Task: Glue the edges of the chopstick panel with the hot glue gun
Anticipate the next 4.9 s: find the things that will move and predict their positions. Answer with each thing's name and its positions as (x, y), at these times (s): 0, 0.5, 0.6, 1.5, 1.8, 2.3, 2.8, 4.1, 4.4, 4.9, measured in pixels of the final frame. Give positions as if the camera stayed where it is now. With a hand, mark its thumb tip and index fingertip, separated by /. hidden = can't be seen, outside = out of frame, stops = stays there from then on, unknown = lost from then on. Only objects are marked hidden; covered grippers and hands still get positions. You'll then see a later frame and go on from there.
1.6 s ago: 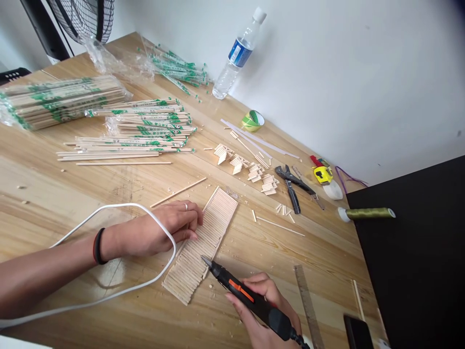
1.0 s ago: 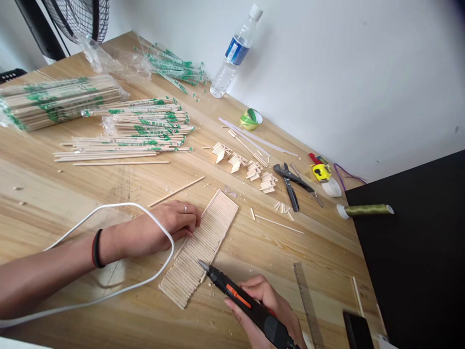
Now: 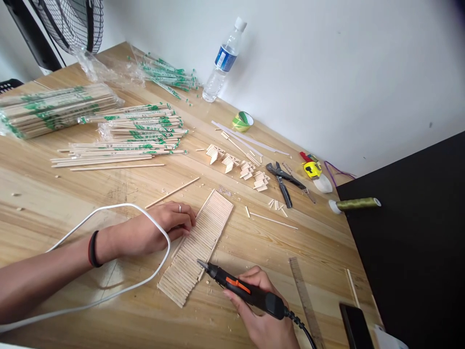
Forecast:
black and orange hot glue gun: (238, 286) (237, 275) (239, 275) (234, 288) (235, 285) (247, 273) (244, 274) (229, 286) (228, 287) (247, 313)
chopstick panel: (197, 247) (197, 247) (197, 247) (197, 247) (197, 247) (197, 247) (197, 247) (197, 247) (203, 240) (212, 246)
left hand: (193, 230)/(189, 239) (192, 226)/(187, 234) (192, 225)/(185, 232) (195, 202)/(183, 211) (194, 205)/(186, 208) (181, 203)/(177, 205) (176, 195)/(176, 201) (188, 251)/(218, 215) (172, 275)/(213, 218) (182, 284)/(219, 229)
right hand: (231, 287)/(239, 289) (233, 276)/(238, 279) (232, 276)/(237, 277) (226, 297)/(238, 290) (230, 289)/(237, 283) (239, 272)/(250, 268) (237, 272)/(247, 268) (217, 272)/(232, 280) (218, 274)/(236, 292) (232, 295)/(252, 314)

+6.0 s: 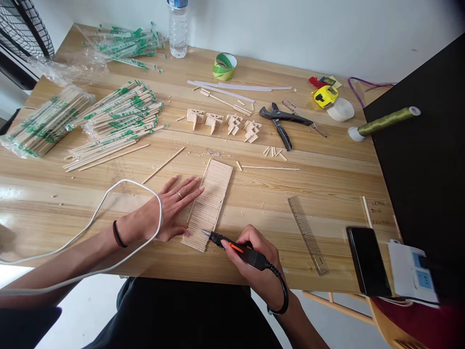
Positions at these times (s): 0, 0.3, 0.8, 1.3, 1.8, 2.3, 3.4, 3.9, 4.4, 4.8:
black and orange hot glue gun: (235, 248) (240, 254) (236, 254) (237, 254) (238, 251) (239, 249) (235, 248) (261, 240) (291, 231) (302, 223)
chopstick panel: (208, 205) (208, 205) (208, 205) (208, 205) (208, 205) (208, 205) (208, 205) (208, 205) (205, 207) (199, 194)
left hand: (187, 231)/(205, 187) (187, 231)/(207, 190) (190, 241)/(201, 199) unknown

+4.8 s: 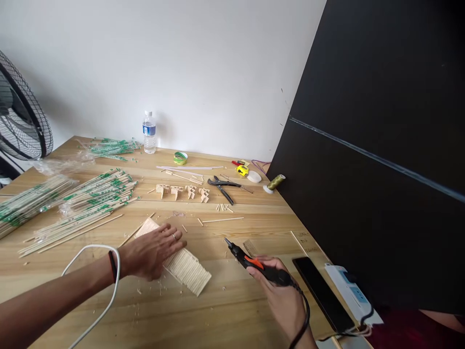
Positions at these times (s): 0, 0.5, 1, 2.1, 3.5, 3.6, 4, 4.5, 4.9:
black and orange hot glue gun: (251, 264) (239, 236) (226, 239) (222, 212) (227, 225) stops
chopstick panel: (171, 255) (147, 253) (140, 279) (183, 252) (172, 251) (173, 250) (183, 259) (202, 274) (202, 274)
left hand: (164, 267)/(184, 246) (146, 270)/(165, 235) (147, 292)/(155, 260) (191, 261)/(191, 225) (168, 223)/(189, 231) (167, 221)/(193, 230) (178, 226)/(204, 237) (204, 243)/(216, 278) (205, 245)/(213, 281)
right hand: (250, 264)/(256, 268) (244, 256)/(244, 241) (228, 256)/(232, 247) (215, 226)/(215, 221) unknown

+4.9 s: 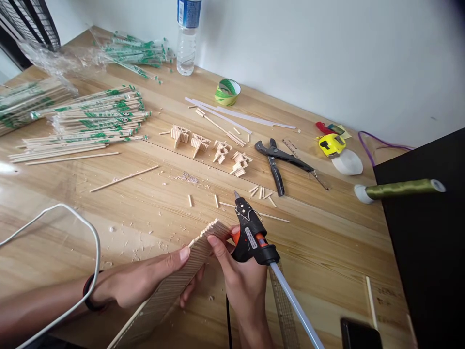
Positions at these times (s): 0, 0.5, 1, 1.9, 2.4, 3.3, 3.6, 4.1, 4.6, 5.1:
black and orange hot glue gun: (251, 233) (251, 231) (265, 237) (247, 237) (251, 236) (245, 237) (238, 245) (249, 237) (230, 236) (226, 224)
chopstick panel: (173, 284) (168, 288) (158, 254) (167, 272) (145, 256) (140, 247) (139, 247) (138, 237) (141, 228) (141, 228)
left hand: (194, 246)/(186, 302) (190, 239)/(199, 285) (181, 249)/(176, 230) (187, 265)/(187, 260) (170, 246)/(183, 239) (166, 268)/(183, 250) (164, 265)/(182, 250) (160, 257)/(180, 235) (165, 251)/(180, 222) (165, 251)/(181, 222)
right hand: (213, 233)/(229, 233) (220, 231)/(228, 231) (259, 236)/(245, 240) (227, 246)/(227, 245) (242, 235)/(231, 242) (241, 240)/(233, 251) (239, 242)/(237, 269) (246, 237)/(235, 249) (222, 237)/(216, 248) (225, 238)/(219, 245)

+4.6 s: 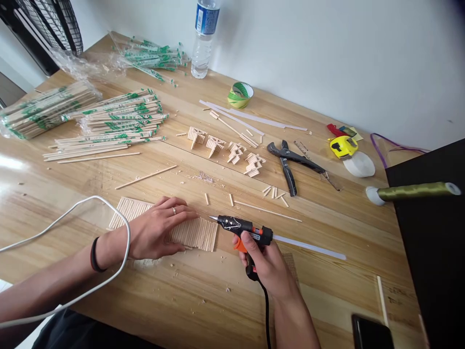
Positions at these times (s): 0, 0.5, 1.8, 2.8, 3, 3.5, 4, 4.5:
black and orange hot glue gun: (247, 233) (244, 221) (260, 244) (248, 247) (246, 248) (246, 251) (246, 254) (247, 256)
left hand: (186, 245)/(200, 218) (186, 245)/(201, 218) (185, 243)/(199, 236) (176, 215)/(170, 220) (178, 212)/(169, 219) (173, 211)/(163, 220) (172, 212)/(163, 224) (172, 215)/(174, 227)
right hand: (241, 232)/(233, 243) (244, 234)/(236, 241) (264, 264)/(258, 244) (245, 250)/(248, 241) (244, 251)/(244, 243) (245, 255)/(244, 247) (246, 257)/(244, 251) (247, 257)/(245, 252)

